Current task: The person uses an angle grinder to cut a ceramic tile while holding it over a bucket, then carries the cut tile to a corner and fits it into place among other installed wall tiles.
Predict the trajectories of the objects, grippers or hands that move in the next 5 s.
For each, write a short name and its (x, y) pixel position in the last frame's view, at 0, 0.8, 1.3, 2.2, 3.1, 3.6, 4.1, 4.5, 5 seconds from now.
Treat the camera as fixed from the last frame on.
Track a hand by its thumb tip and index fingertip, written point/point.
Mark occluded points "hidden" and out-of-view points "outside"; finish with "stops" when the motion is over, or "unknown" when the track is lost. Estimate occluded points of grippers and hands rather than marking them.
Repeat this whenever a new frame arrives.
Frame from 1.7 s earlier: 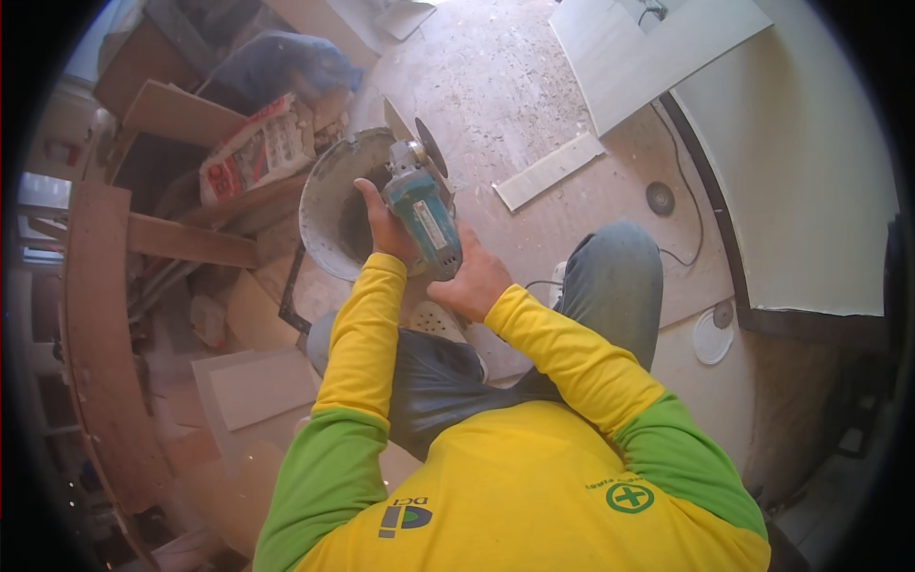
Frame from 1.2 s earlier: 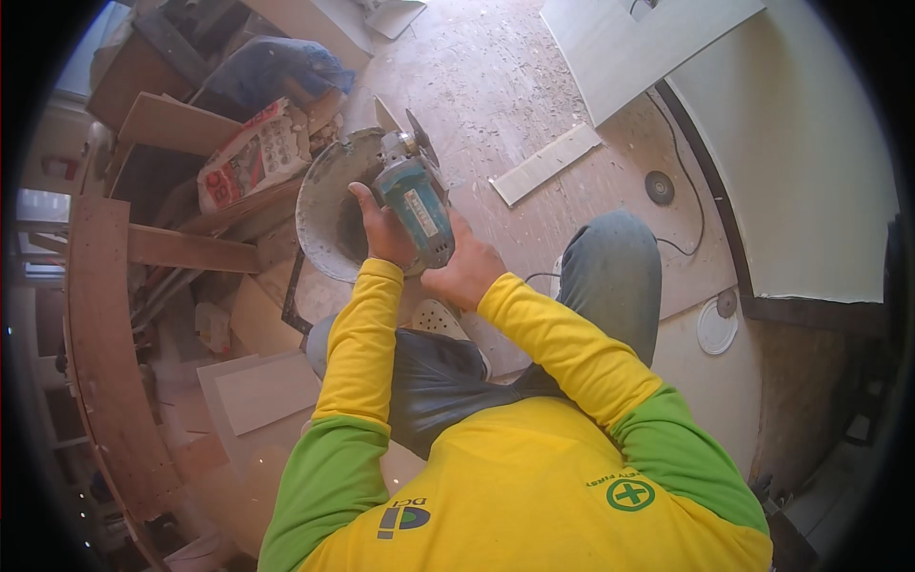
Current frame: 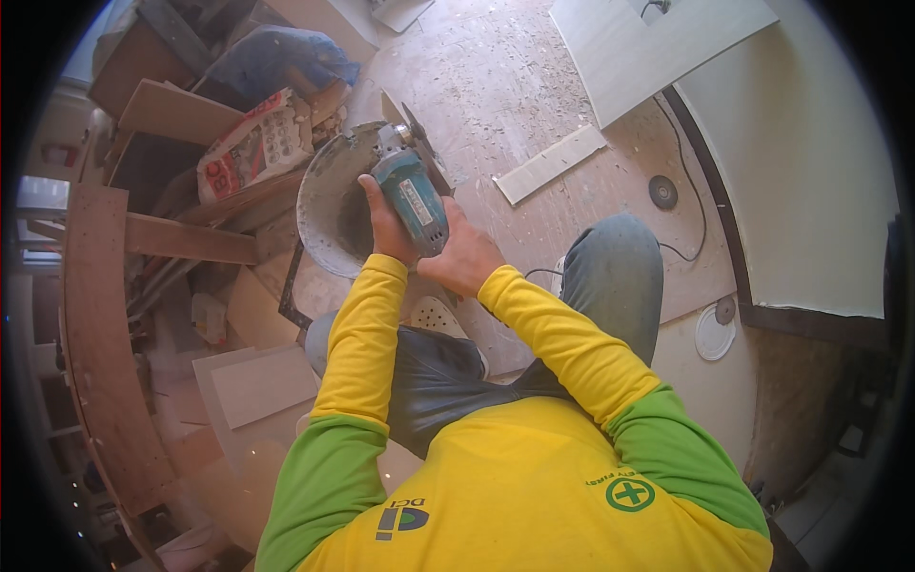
left hand: (355, 177)/(419, 162) (359, 174)/(419, 161) (360, 174)/(418, 161) (344, 175)/(412, 156) (342, 166)/(419, 151) (342, 164)/(416, 151) (340, 161)/(415, 149) stops

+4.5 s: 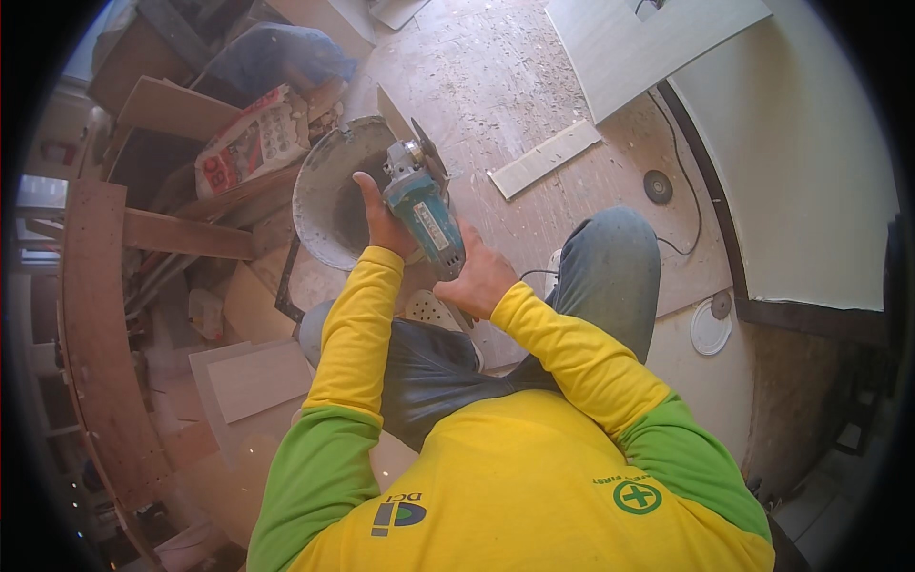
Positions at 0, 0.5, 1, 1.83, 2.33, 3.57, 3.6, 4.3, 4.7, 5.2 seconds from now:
left hand: (351, 173)/(423, 160) (351, 171)/(422, 160) (351, 168)/(419, 159) (356, 164)/(421, 158) (360, 163)/(427, 154) (365, 181)/(427, 162) stops

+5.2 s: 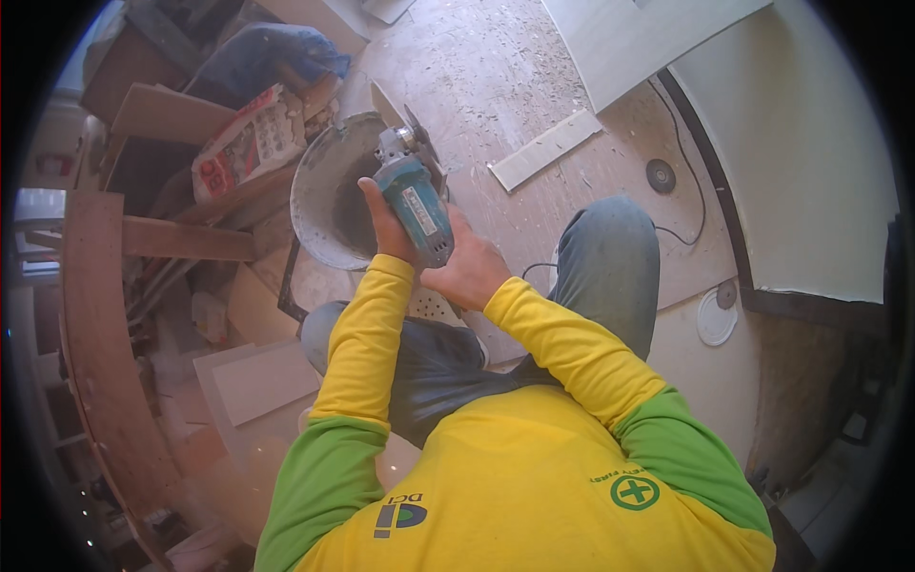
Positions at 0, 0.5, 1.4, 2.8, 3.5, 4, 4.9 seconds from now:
left hand: (355, 180)/(415, 163) (345, 180)/(413, 156) (342, 171)/(419, 152) (341, 165)/(411, 151) (345, 164)/(418, 151) stops

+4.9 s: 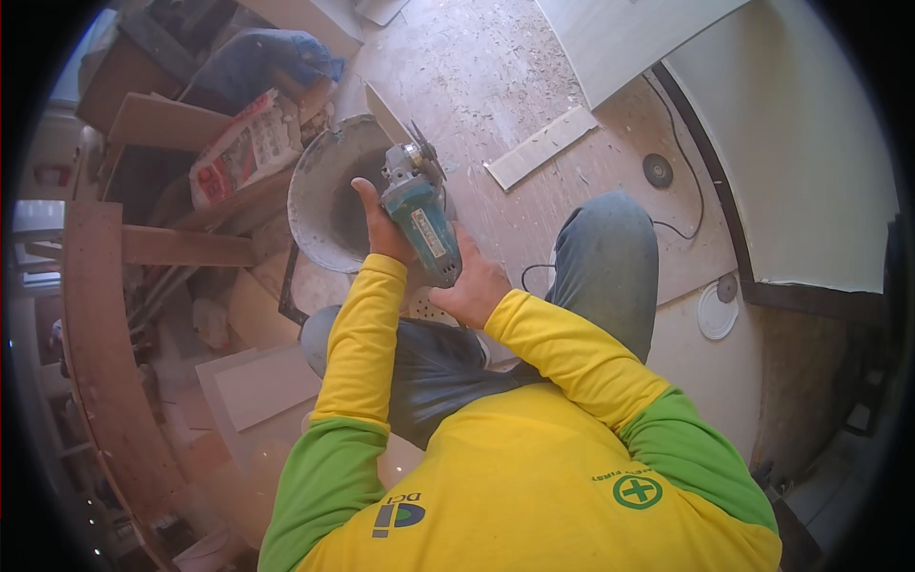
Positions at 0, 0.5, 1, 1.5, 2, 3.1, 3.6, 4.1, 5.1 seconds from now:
left hand: (349, 180)/(414, 169) (350, 180)/(418, 165) (353, 180)/(419, 166) (362, 184)/(426, 162) (349, 190)/(417, 163) (352, 203)/(416, 178) (359, 202)/(423, 179) (360, 195)/(424, 172) (352, 188)/(421, 163)
right hand: (436, 286)/(463, 215) (441, 285)/(466, 215) (440, 284)/(467, 216) (452, 271)/(470, 205) (445, 279)/(465, 213) (434, 282)/(455, 214) (442, 279)/(461, 212) (447, 279)/(467, 210) (449, 281)/(470, 215)

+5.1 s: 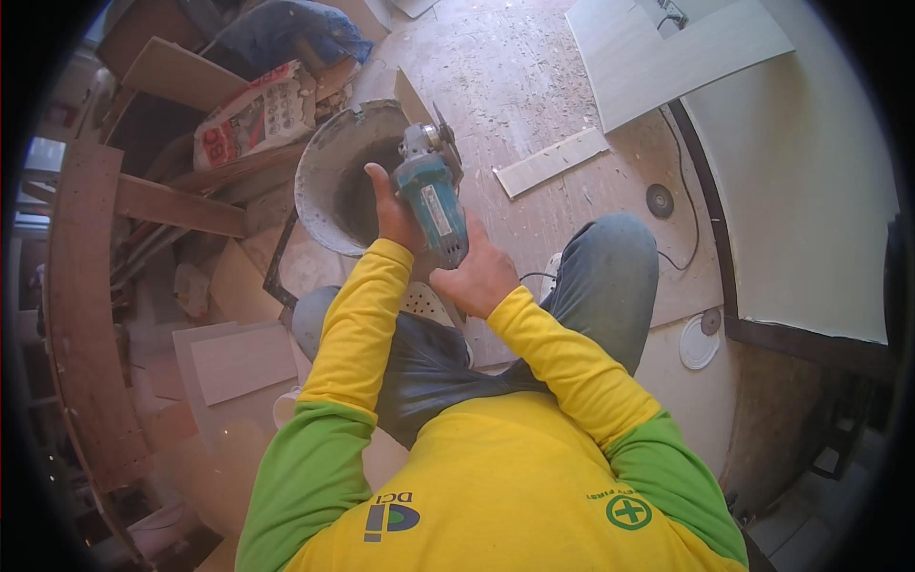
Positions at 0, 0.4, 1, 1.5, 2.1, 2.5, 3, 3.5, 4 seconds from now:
teal angle grinder: (432, 196) (434, 197) (433, 199) (397, 212) (382, 229) (374, 226) (396, 133) stops
left hand: (362, 163)/(434, 152) (361, 161)/(437, 149) (358, 155)/(436, 153) (339, 173)/(397, 155) (343, 266)/(375, 240) (325, 237)/(364, 211) (340, 110)/(397, 108) (343, 117)/(405, 115) (344, 119)/(405, 116)
right hand: (445, 270)/(474, 209) (446, 269)/(476, 206) (444, 271)/(475, 208) (435, 281)/(453, 199) (426, 300)/(424, 218) (420, 286)/(414, 204) (412, 191)/(439, 131) (398, 182)/(432, 131) (394, 185)/(428, 135)

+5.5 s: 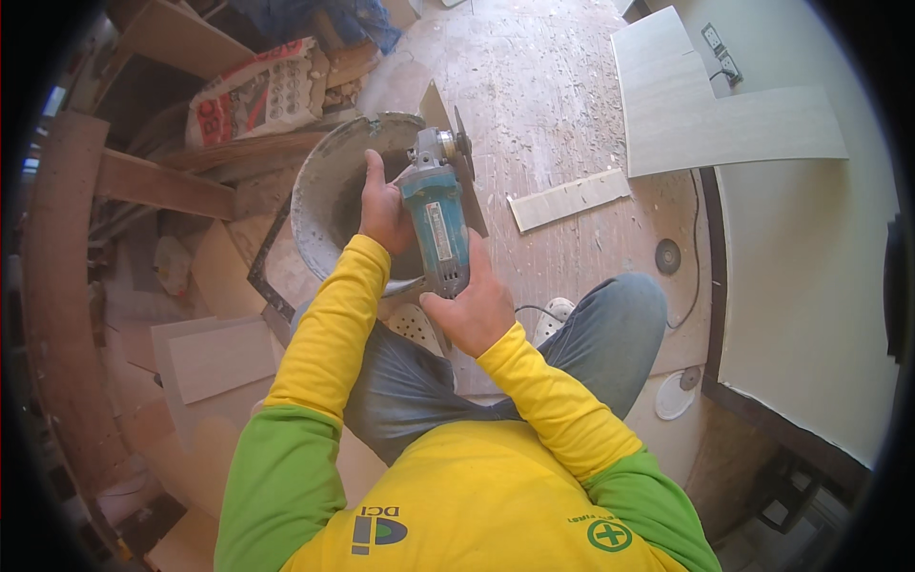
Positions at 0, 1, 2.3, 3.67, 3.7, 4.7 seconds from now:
teal angle grinder: (436, 213) (411, 224) (443, 217) (645, 183) (643, 182) (604, 170)
left hand: (369, 148)/(441, 157) (382, 168)/(430, 158) (375, 145)/(452, 156) (495, 291)/(492, 261) (524, 302)/(518, 268) (427, 138)/(428, 124)
right hand: (434, 291)/(476, 226) (438, 310)/(469, 227) (444, 296)/(485, 229) (628, 226)/(624, 195) (628, 227)/(622, 196) (577, 227)/(593, 183)

